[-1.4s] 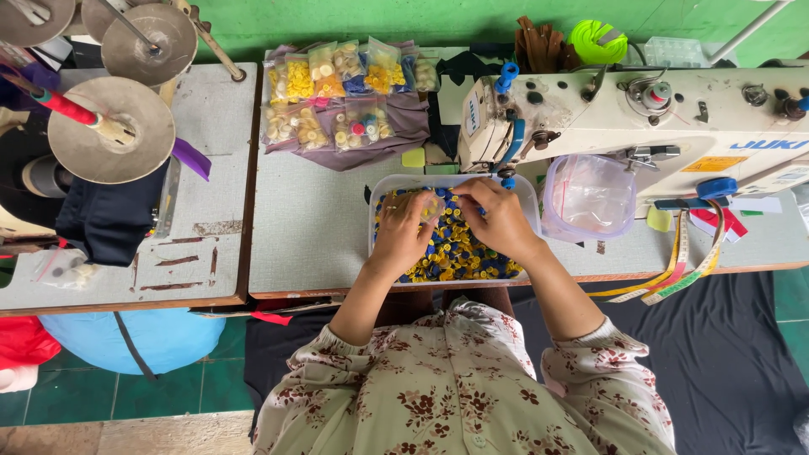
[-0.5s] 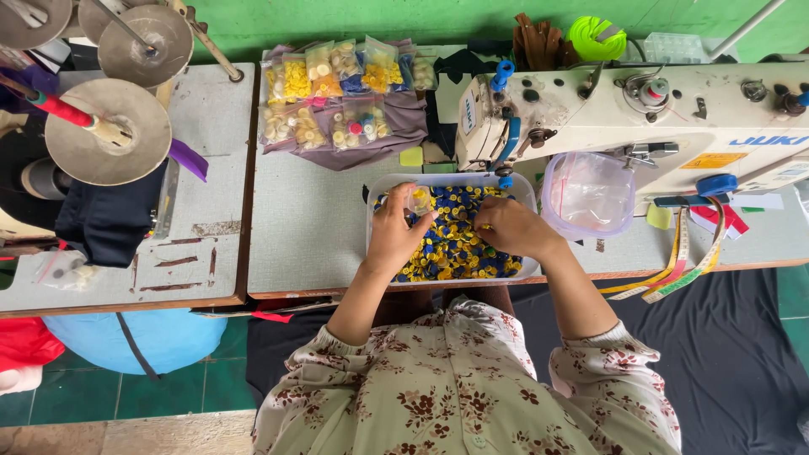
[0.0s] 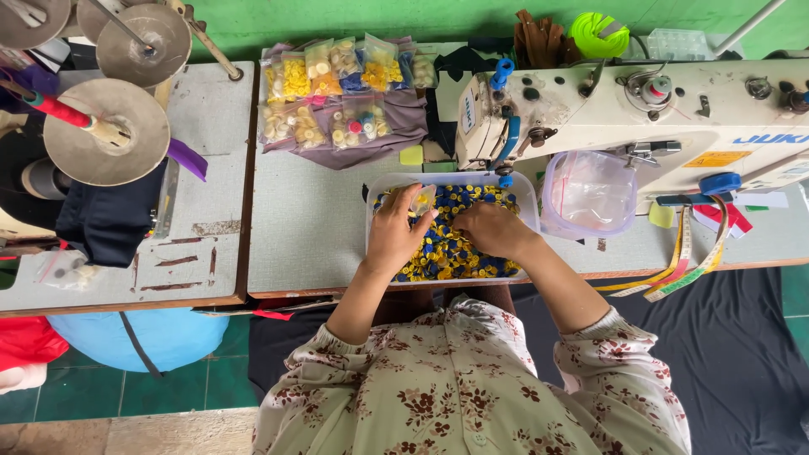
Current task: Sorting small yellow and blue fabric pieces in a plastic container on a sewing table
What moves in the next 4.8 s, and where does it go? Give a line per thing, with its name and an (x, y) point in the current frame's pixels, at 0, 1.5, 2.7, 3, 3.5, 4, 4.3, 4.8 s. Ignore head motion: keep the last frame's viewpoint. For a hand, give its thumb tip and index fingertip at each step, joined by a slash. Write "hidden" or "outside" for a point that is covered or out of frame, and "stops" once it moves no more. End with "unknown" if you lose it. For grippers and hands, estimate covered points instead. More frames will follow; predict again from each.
right hand: (464, 226)/(450, 227) (468, 234)/(461, 237) (466, 234)/(458, 229) (467, 229)/(461, 231) (439, 202)/(432, 198) (478, 232)/(469, 234) (473, 239)/(467, 239) (454, 199)/(438, 194)

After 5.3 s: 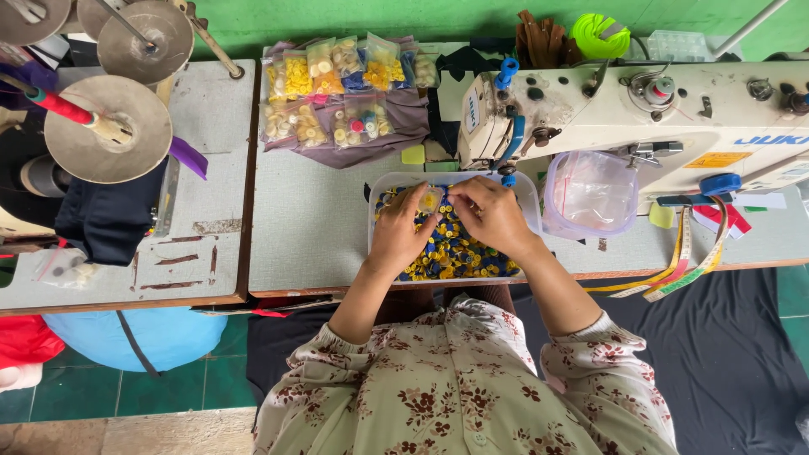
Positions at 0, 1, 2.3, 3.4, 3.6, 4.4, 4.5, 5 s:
right hand: (454, 196)/(447, 190) (450, 231)/(434, 217) (446, 194)/(436, 188) (467, 241)/(447, 235) (497, 230)/(479, 241) (466, 208)/(458, 206) (462, 208)/(454, 205) (455, 212)/(450, 207)

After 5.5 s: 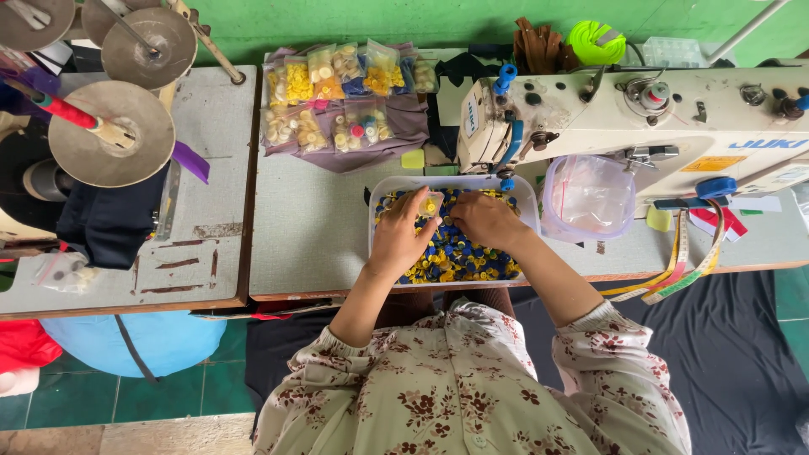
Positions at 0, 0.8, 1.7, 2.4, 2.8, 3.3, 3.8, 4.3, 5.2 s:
right hand: (456, 218)/(453, 219) (450, 203)/(441, 201) (476, 218)/(455, 225) (454, 209)/(450, 196) (469, 217)/(457, 214) (445, 204)/(435, 190) (472, 219)/(463, 211) (477, 222)/(466, 215) (454, 213)/(452, 212)

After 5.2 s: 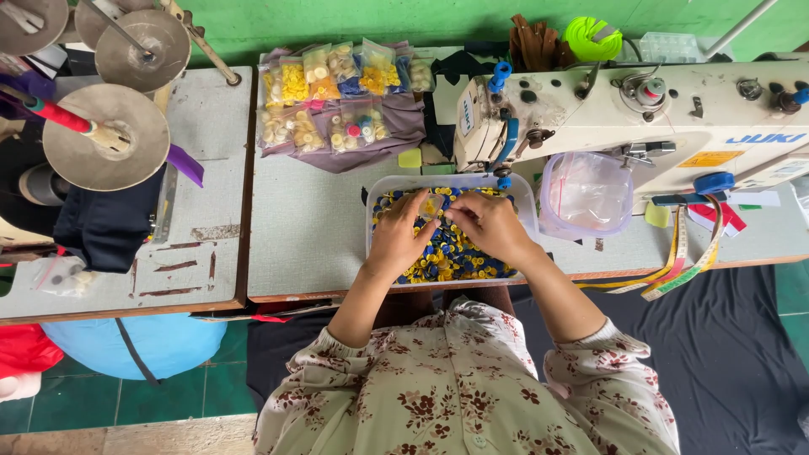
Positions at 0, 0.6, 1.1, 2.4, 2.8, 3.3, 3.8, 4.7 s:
right hand: (451, 211)/(449, 210) (472, 225)/(467, 222) (469, 212)/(459, 213) (463, 230)/(457, 230) (469, 226)/(465, 224) (467, 232)/(462, 231) (442, 204)/(426, 203) (475, 218)/(464, 210)

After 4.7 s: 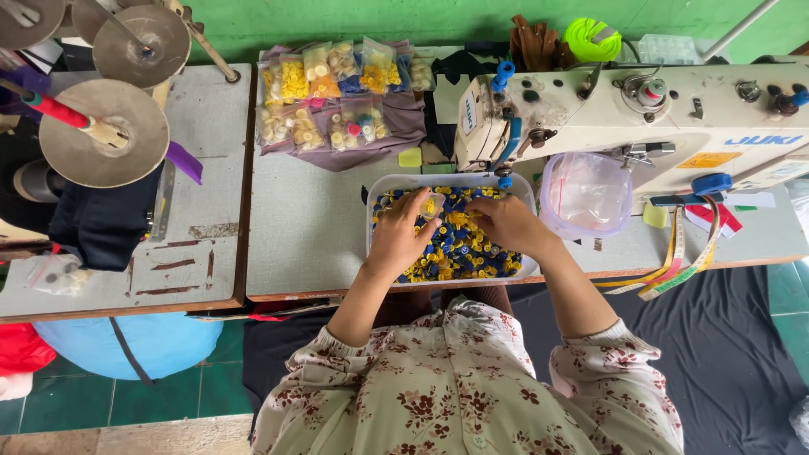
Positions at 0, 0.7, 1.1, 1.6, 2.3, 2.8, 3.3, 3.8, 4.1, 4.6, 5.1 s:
right hand: (476, 218)/(465, 210) (480, 224)/(468, 218) (477, 224)/(465, 214) (471, 219)/(464, 211) (464, 209)/(455, 208) (482, 219)/(475, 213) (473, 225)/(471, 224) (466, 214)/(462, 215) (444, 201)/(436, 200) (481, 220)/(472, 218) (475, 218)/(467, 213)

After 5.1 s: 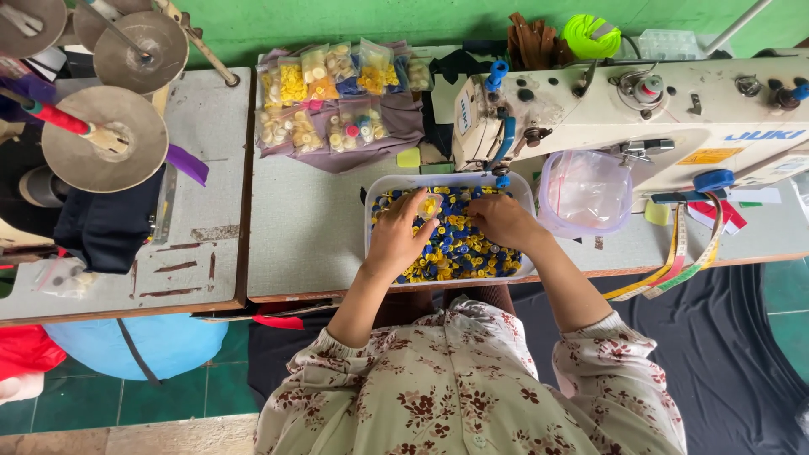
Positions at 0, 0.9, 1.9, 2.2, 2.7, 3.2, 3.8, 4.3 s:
right hand: (475, 218)/(467, 214) (441, 204)/(428, 202) (479, 228)/(471, 223) (476, 217)/(468, 216) (476, 221)/(469, 219) (461, 225)/(453, 217) (434, 207)/(418, 206) (481, 214)/(475, 206)

